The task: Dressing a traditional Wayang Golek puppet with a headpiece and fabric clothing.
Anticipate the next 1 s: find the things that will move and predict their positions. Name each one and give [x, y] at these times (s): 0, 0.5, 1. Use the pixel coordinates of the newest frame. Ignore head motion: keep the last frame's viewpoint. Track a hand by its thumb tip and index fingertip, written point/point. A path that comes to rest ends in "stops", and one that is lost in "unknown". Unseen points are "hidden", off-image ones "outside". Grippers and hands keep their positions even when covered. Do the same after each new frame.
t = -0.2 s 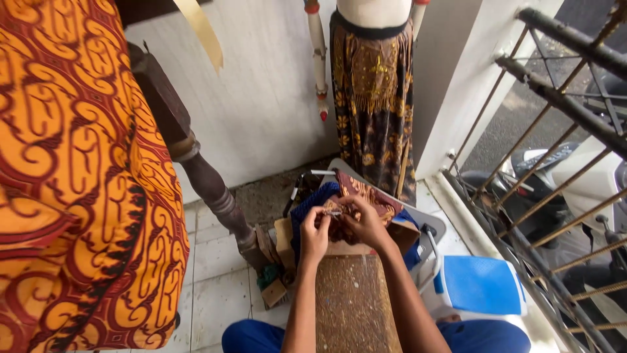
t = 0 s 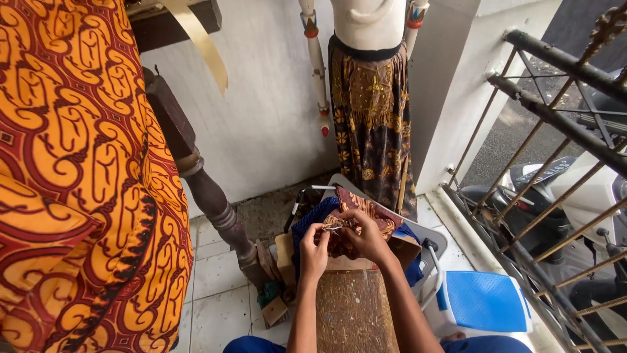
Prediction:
right hand: [343, 230]/[339, 216] [348, 228]/[346, 217] [356, 224]/[355, 217]

